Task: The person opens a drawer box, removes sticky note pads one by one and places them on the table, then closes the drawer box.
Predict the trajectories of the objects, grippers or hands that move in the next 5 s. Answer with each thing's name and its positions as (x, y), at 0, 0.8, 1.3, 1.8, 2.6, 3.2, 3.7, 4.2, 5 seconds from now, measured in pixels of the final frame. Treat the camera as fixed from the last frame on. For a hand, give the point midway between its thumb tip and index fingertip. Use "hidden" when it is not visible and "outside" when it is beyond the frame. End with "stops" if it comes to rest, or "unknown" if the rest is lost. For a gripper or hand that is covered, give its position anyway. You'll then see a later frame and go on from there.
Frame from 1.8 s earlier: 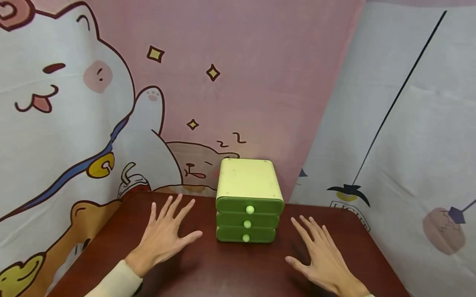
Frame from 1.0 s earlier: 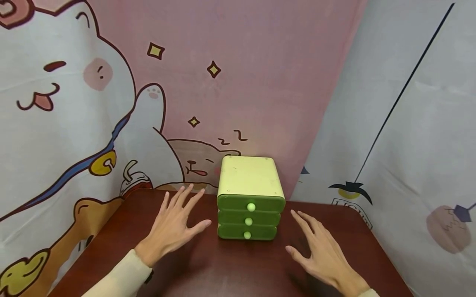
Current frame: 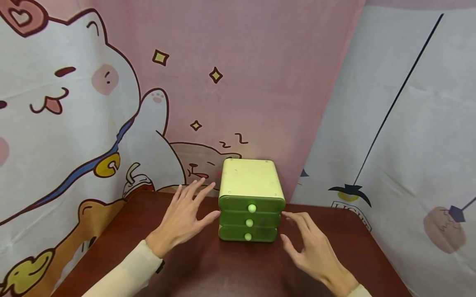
right hand: (288, 226) (274, 221) (268, 218) (262, 217) (256, 212) stops

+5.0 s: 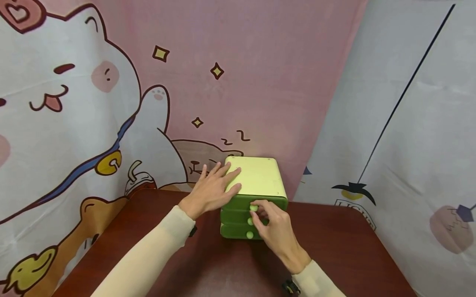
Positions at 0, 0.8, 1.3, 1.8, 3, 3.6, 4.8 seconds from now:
green plastic drawer with round knob: (254, 204) (255, 207) (255, 211) (255, 212) (255, 214) (255, 216) (255, 220)
yellow sticky note pad: hidden hidden (242, 199) (242, 200) (242, 202) (242, 204) (241, 211)
right hand: (256, 210) (257, 213) (258, 217) (258, 219) (258, 227) (259, 229) (260, 239)

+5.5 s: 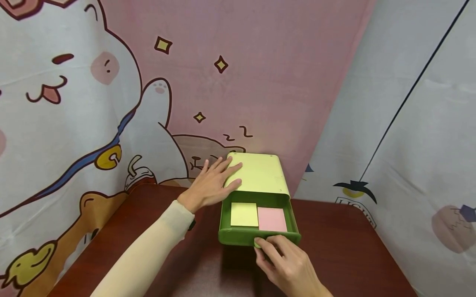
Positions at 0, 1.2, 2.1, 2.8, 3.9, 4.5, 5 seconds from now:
right hand: (263, 247) (261, 259) (264, 259) (269, 256) (267, 215) (258, 211) (250, 216)

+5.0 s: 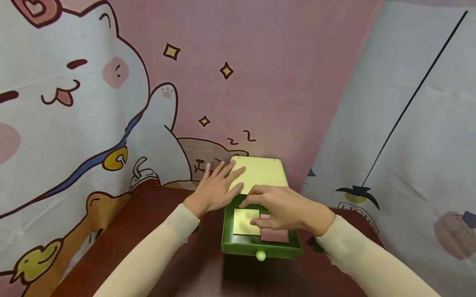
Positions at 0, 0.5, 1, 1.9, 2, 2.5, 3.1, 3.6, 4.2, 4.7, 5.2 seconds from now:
yellow sticky note pad: (247, 222) (247, 222) (247, 222) (247, 223) (247, 223) (247, 221) (249, 218) (253, 213) (261, 207) (271, 201) (284, 197)
right hand: (253, 217) (249, 225) (247, 228) (246, 230) (246, 231) (245, 231) (248, 227) (251, 221) (260, 215) (270, 208) (284, 202)

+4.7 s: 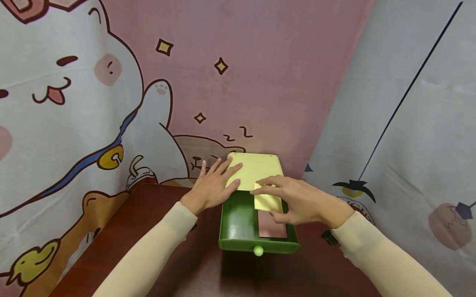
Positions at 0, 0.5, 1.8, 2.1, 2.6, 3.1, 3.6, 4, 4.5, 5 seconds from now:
yellow sticky note pad: (268, 197) (281, 193) (306, 191) (311, 192) (317, 196) (322, 201) (326, 206) (328, 210) (327, 213) (326, 214)
right hand: (267, 204) (281, 198) (306, 191) (311, 192) (316, 196) (322, 200) (327, 205) (331, 210) (331, 214) (330, 215)

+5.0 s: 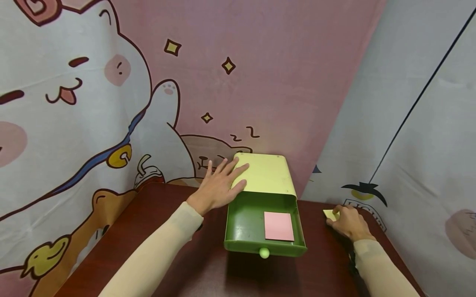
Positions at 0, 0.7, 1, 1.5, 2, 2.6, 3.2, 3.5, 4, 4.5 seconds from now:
right hand: (338, 217) (338, 219) (337, 219) (339, 218) (340, 216) (335, 208) (329, 198) (325, 194) (315, 194) (299, 199)

